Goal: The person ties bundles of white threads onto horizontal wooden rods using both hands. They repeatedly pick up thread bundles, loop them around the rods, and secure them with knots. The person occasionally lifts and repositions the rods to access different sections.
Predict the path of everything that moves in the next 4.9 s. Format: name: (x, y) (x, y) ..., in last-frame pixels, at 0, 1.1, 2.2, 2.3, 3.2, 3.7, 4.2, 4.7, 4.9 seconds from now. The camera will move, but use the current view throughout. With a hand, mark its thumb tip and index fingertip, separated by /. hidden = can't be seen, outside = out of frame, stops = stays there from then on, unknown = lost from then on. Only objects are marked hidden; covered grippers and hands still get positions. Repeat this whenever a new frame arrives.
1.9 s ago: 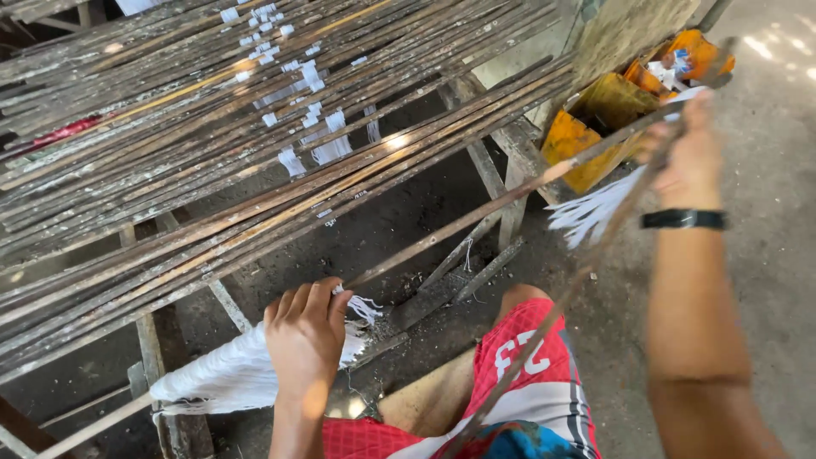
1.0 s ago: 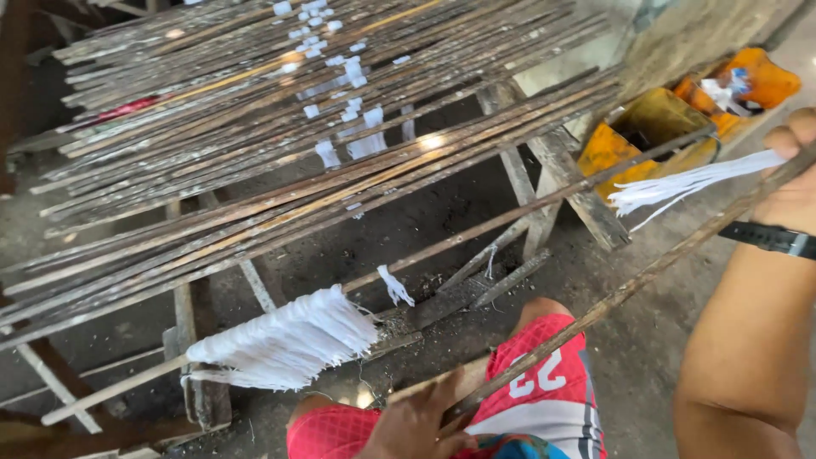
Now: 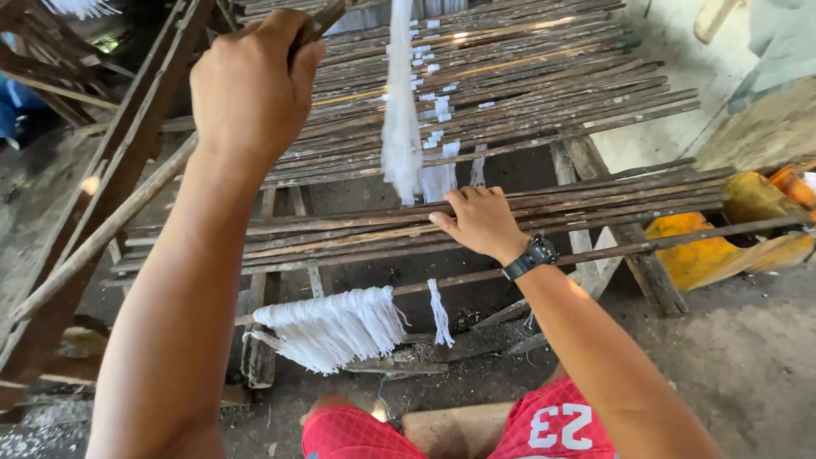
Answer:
wooden rod with a long white thread tassel: (319, 26) (457, 177) (450, 126) (450, 123) (421, 122) stops
bunch of bare wooden rods: (421, 227) (428, 230) (444, 227) (444, 227) (430, 228) (413, 201) stops
pile of wooden rods with white threads: (433, 96) (433, 96) (445, 64) (444, 64) (296, 135) stops
left hand: (317, 46)/(300, 41) (409, 183)/(402, 163) (417, 141)/(424, 96) (419, 136)/(423, 94) (424, 197)/(414, 145) (360, 244)/(351, 184) (338, 276)/(329, 282) (347, 278)/(336, 289) (347, 291)/(336, 300)
right hand: (434, 216)/(448, 198) (437, 218)/(448, 200) (437, 209)/(451, 195) (437, 208)/(450, 193) (441, 222)/(446, 191) (478, 211)/(480, 168) (544, 264)/(554, 244) (447, 285)/(437, 263) (452, 291)/(440, 293)

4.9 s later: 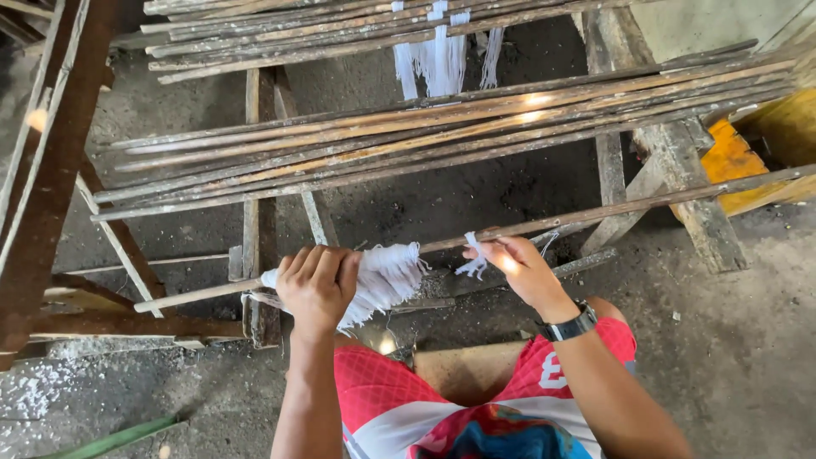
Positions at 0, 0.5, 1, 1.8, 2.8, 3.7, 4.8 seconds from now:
small white thread bundle: (474, 255) (501, 263) (509, 274) (509, 277) (503, 269) (494, 270) (498, 273)
left hand: (360, 251)/(348, 260) (471, 294)/(472, 289) (508, 265)/(504, 252) (497, 297)/(496, 286) (513, 262)/(510, 254) (496, 276)/(495, 280) (490, 293)/(488, 296)
right hand: (481, 248)/(467, 249) (511, 245)/(510, 245) (514, 268)/(512, 261) (523, 279)/(513, 274) (510, 285)/(518, 275) (504, 288)/(514, 286) (507, 283)/(510, 284)

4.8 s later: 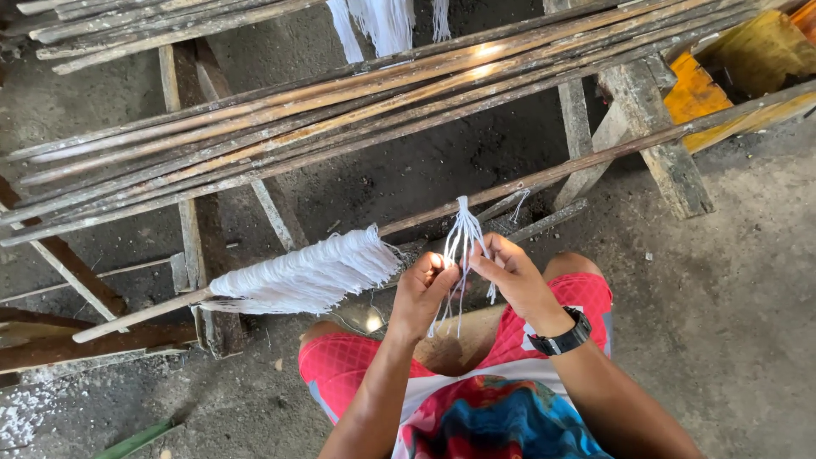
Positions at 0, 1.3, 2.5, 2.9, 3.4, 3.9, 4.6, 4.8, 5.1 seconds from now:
small white thread bundle: (464, 245) (473, 245) (487, 251) (475, 251) (454, 251) (453, 248) (461, 247) (457, 254) (470, 261)
white thread strand: hidden hidden (429, 235) (416, 244) (421, 238) (426, 253) (400, 239) stops
left hand: (455, 269)/(453, 272) (459, 275)/(452, 273) (421, 257)/(438, 259) (417, 264)/(427, 261) (443, 277)/(431, 287) (420, 299)/(423, 292) (412, 295)/(401, 280) (427, 306)/(426, 289) (445, 300)/(453, 298)
right hand: (469, 258)/(472, 258) (490, 242)/(484, 240) (497, 234)/(489, 233) (477, 243)/(467, 235) (423, 270)/(419, 267) (438, 261)/(435, 276) (463, 263)/(446, 263) (463, 270)/(444, 269) (480, 261)/(457, 257)

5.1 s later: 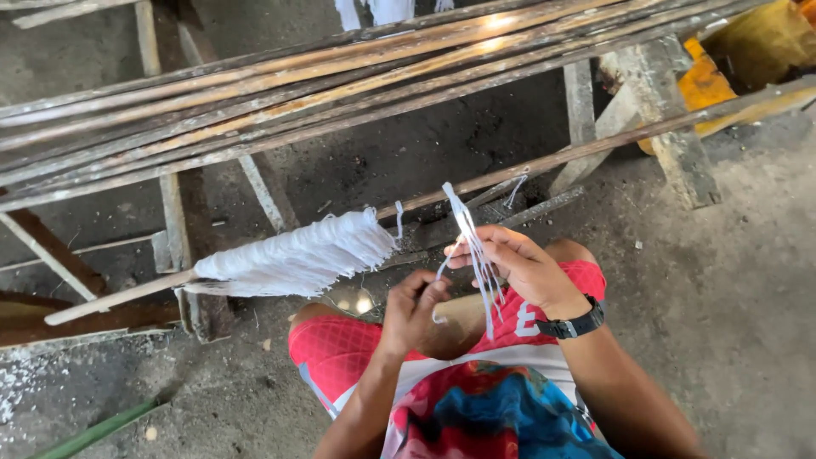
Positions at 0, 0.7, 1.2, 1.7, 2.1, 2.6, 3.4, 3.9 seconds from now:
small white thread bundle: (474, 245) (504, 201) (503, 219) (526, 208) (506, 192) stops
white thread strand: (444, 265) (439, 239) (470, 217) (469, 212) (463, 208) (465, 224) (456, 234) (456, 231)
left hand: (443, 284)/(451, 282) (402, 272)/(420, 271) (473, 244)/(468, 228) (467, 221)/(472, 225) (456, 236)/(464, 232) (455, 270)/(463, 277) (456, 262)/(458, 255) (456, 259)/(453, 258)
right hand: (483, 244)/(459, 240) (522, 202)/(521, 197) (503, 225)/(500, 218) (529, 200)/(528, 196) (536, 209)/(539, 200) (463, 244)/(455, 244) (455, 263)/(454, 268) (455, 264)/(453, 268)

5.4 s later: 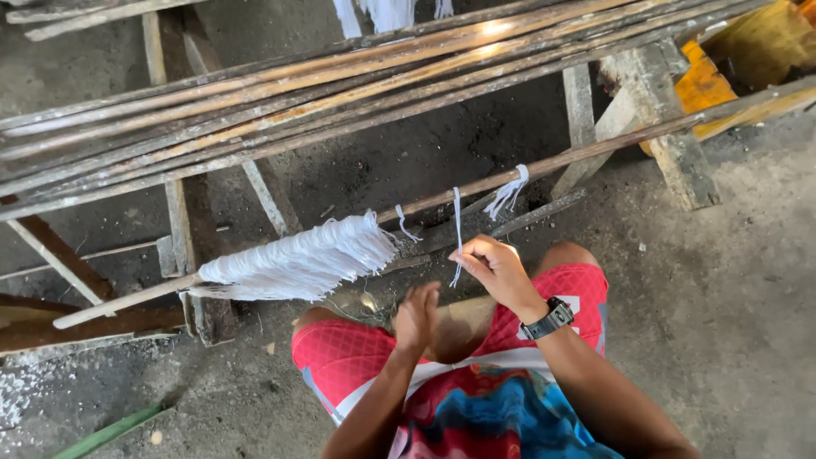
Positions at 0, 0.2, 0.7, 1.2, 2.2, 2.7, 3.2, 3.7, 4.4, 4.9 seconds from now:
small white thread bundle: (509, 191) (509, 191) (509, 191) (513, 204) (530, 192) (523, 196) stops
white thread strand: (458, 236) (460, 234) (462, 222) (455, 205) hidden hidden hidden hidden hidden hidden
small white thread bundle: hidden hidden hidden hidden hidden hidden (404, 226) (424, 216) (440, 225) (442, 244)
left hand: (435, 294)/(440, 291) (431, 258)/(442, 248) (445, 234)/(466, 215) (455, 220)/(457, 195) (526, 228)/(517, 203) (462, 285)/(460, 267) (388, 266)/(385, 238) (427, 254)/(407, 214) (448, 252)/(435, 241) (444, 259)/(443, 259)
right hand: (452, 256)/(457, 261) (455, 271)/(455, 267) (477, 268)/(470, 244) (510, 207)/(511, 191) (560, 209)/(562, 192) (401, 234)/(414, 221) (420, 215)/(416, 211) (429, 217)/(424, 203) (441, 233)/(435, 228) (450, 243)/(450, 241)

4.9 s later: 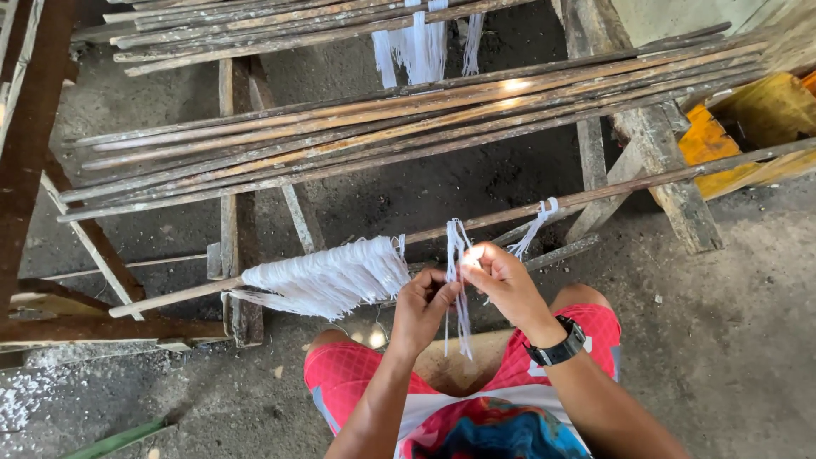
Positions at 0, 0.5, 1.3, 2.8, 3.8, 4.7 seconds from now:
small white thread bundle: (456, 270) (465, 245) (457, 253) (477, 259) (465, 262) (473, 266)
left hand: (457, 284)/(456, 285) (436, 274)/(438, 271) (432, 247)/(430, 250) (479, 274)/(468, 278) (462, 312)/(458, 316) (473, 307)/(464, 309)
right hand: (464, 270)/(464, 268) (496, 242)/(492, 239) (469, 242)/(468, 234) (479, 284)/(481, 272) (455, 256)/(446, 262) (469, 280)/(477, 274)

